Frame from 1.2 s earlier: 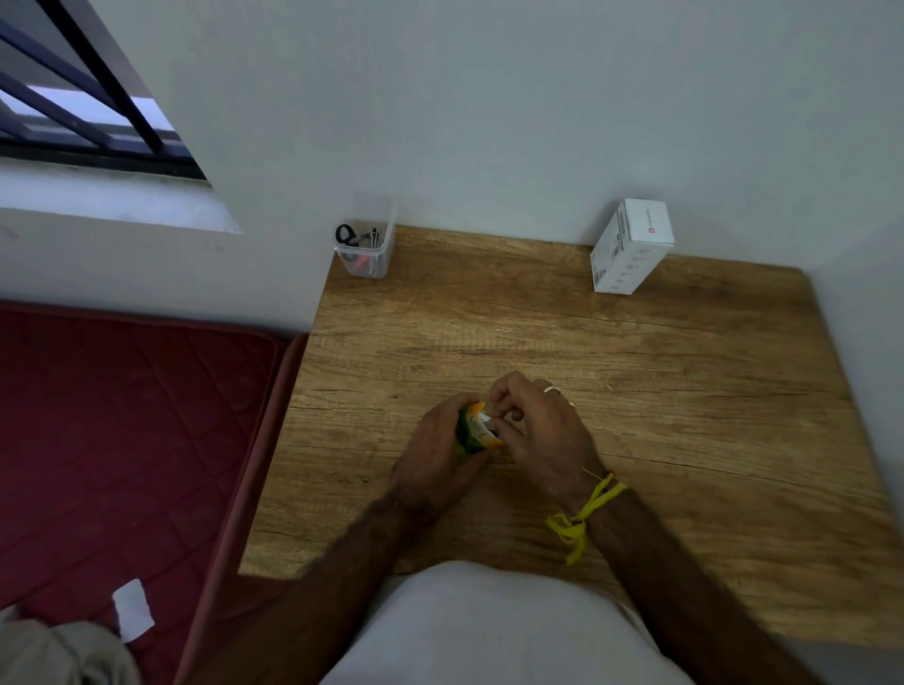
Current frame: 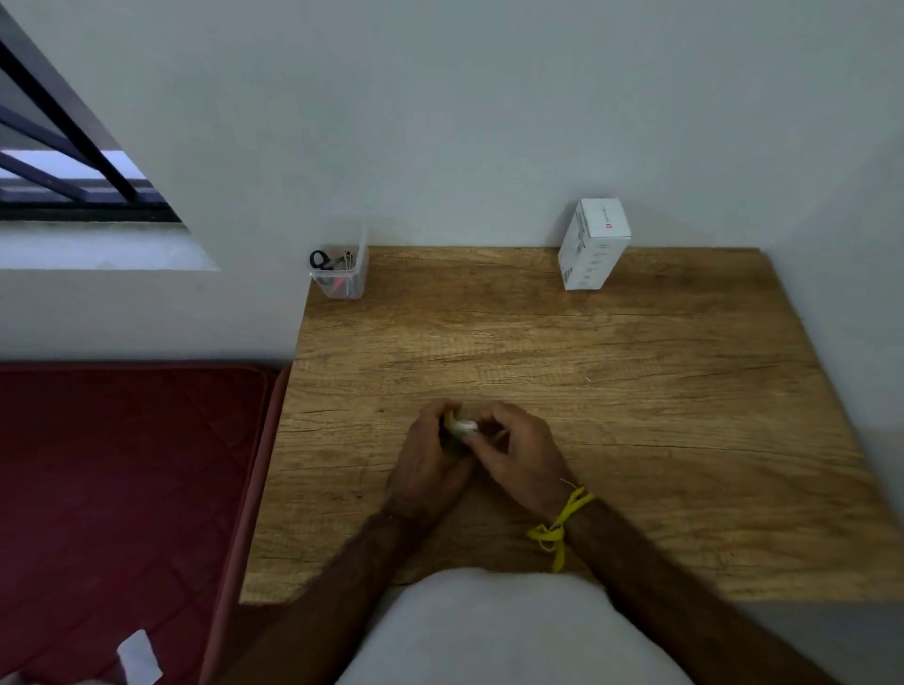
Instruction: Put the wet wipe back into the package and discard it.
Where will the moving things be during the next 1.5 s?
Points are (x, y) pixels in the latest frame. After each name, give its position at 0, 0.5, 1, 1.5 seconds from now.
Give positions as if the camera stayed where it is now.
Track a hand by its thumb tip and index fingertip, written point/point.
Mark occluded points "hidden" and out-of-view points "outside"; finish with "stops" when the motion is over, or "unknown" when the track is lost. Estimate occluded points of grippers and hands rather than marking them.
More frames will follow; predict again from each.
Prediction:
green and orange wet wipe packet: (458, 429) (552, 478) (762, 645) (742, 669)
left hand: (479, 452)/(454, 405) (508, 499)/(502, 462) (706, 620)/(710, 550) (779, 582)/(835, 544)
right hand: (465, 435)/(469, 423) (567, 481)/(571, 488) (794, 677)/(784, 684) (759, 681)/outside

